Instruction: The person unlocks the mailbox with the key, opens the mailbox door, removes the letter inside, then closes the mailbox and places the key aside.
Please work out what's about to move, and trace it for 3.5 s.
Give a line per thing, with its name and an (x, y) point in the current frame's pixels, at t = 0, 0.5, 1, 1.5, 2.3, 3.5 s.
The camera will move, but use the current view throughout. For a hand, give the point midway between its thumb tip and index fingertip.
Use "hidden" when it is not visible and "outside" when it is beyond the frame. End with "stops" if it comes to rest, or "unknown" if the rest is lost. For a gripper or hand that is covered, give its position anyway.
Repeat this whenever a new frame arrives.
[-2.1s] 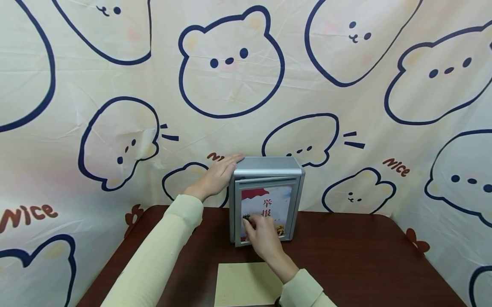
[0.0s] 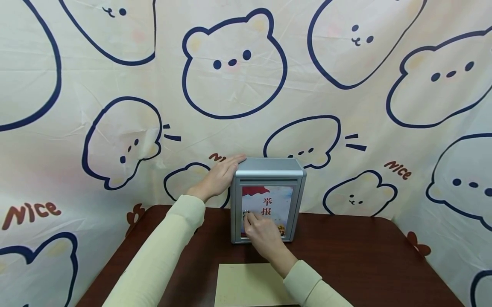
small keys with black heads: (247, 216) (247, 217) (247, 222) (252, 228) (291, 251) (298, 269)
right hand: (242, 218) (243, 218) (244, 222) (252, 228) (287, 254) (300, 274)

